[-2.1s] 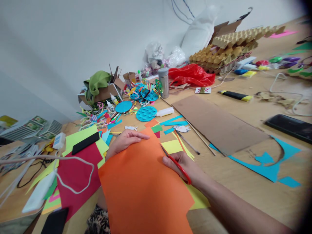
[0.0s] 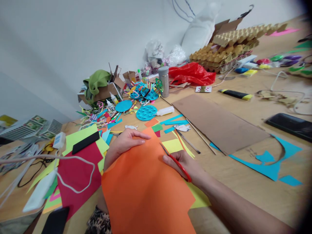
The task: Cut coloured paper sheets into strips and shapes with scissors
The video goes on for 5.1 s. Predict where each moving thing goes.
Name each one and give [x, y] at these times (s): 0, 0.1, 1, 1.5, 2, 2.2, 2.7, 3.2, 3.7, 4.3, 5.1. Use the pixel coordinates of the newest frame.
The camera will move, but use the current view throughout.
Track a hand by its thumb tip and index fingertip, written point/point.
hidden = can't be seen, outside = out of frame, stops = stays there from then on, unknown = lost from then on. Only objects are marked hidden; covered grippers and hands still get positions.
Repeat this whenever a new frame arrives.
orange paper sheet: [147, 187] [147, 187] [149, 187] [150, 186] [149, 186] [149, 185] [150, 181] [151, 182] stops
red-handled scissors: [176, 162] [176, 162] [183, 162] stops
right hand: [162, 159]/[177, 171] [162, 158]/[177, 171] [165, 157]/[179, 171] [165, 158]/[179, 171] [167, 156]/[182, 174] [165, 158]/[179, 173] [163, 157]/[178, 172] stops

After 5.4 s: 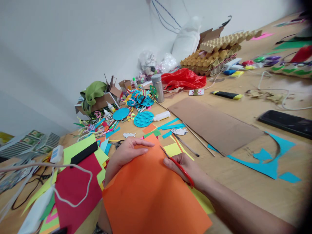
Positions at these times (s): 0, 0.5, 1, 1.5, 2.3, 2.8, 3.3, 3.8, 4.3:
left hand: [149, 150]/[153, 146] [150, 150]/[154, 146] [151, 151]/[155, 147] [151, 151]/[155, 147] [153, 153]/[158, 148] [153, 153]/[159, 148] [154, 153]/[159, 148] [156, 154]/[161, 149] [158, 155]/[163, 150]

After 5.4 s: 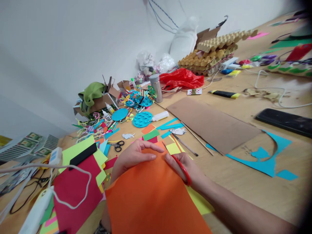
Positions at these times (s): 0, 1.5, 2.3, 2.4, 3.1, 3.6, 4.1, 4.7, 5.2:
orange paper sheet: [152, 196] [151, 196] [140, 201] [139, 202] [139, 203] [140, 206] [166, 200] [176, 201] [176, 207]
red-handled scissors: [177, 164] [178, 164] [190, 158] [193, 160] [197, 164] [204, 177] [211, 180] [249, 197] [262, 193]
thin orange paper strip: hidden hidden [178, 147] [180, 148] [182, 151] [188, 151] [192, 151] [213, 167] [212, 163]
left hand: [158, 157]/[163, 152] [158, 159]/[163, 154] [142, 156]/[147, 149] [142, 155]/[147, 148] [143, 155]/[148, 150] [137, 151]/[140, 145] [172, 154]/[176, 147] [175, 152]/[181, 145] [170, 153]/[176, 144]
right hand: [164, 155]/[177, 171] [164, 155]/[176, 172] [181, 161]/[194, 159] [184, 164]/[193, 156] [199, 173]/[199, 154] [209, 184]/[204, 161] [216, 189]/[205, 163] [251, 208]/[242, 180] [258, 188]/[263, 190]

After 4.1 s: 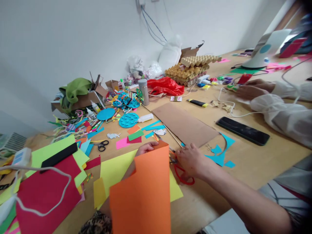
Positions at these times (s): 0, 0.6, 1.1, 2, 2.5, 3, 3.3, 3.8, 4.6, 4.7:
orange paper sheet: [145, 192] [153, 192] [153, 196] [114, 220] [133, 217] [140, 209] [140, 203] [152, 175] [140, 157] [139, 153]
red-handled scissors: [181, 171] [205, 181] [213, 177] [206, 195] stops
thin orange paper strip: [170, 149] [184, 162] [183, 158] [162, 150] [163, 146] hidden hidden hidden hidden hidden
left hand: [153, 152]/[157, 145] [156, 150]/[161, 144] [151, 150]/[157, 142] [128, 156]/[130, 157] [130, 166]/[132, 156] [134, 168]/[131, 148] [129, 168]/[127, 148] [101, 155]/[116, 151] [131, 166]/[133, 154] [131, 164]/[131, 153]
right hand: [185, 179]/[179, 159] [207, 190]/[203, 170] [212, 175]/[216, 176] [165, 158]/[166, 153] [164, 148]/[167, 151] [151, 166]/[150, 167] [157, 179]/[153, 177] [161, 153]/[158, 149] [156, 143]/[156, 141] [158, 144]/[158, 142]

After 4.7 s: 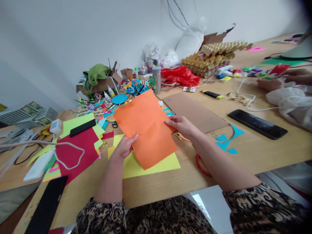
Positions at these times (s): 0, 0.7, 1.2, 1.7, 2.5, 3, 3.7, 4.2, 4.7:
orange paper sheet: [146, 129] [132, 120] [127, 120] [118, 119] [128, 118] [117, 119] [111, 123] stops
red-handled scissors: [201, 163] [203, 159] [205, 157] [166, 125] [163, 121] [163, 125] [152, 138] [153, 138] [154, 136]
left hand: [139, 135]/[140, 129] [130, 129]/[128, 123] [127, 129]/[126, 124] [122, 128]/[122, 124] [137, 131]/[132, 126] [130, 129]/[126, 126] [127, 130]/[123, 127] [127, 129]/[122, 127] [130, 130]/[125, 127]
right hand: [164, 122]/[164, 121] [211, 161]/[204, 157] [204, 158]/[200, 156] [168, 123]/[164, 124] [155, 124]/[163, 122] [158, 119]/[158, 127] [144, 135]/[150, 142] stops

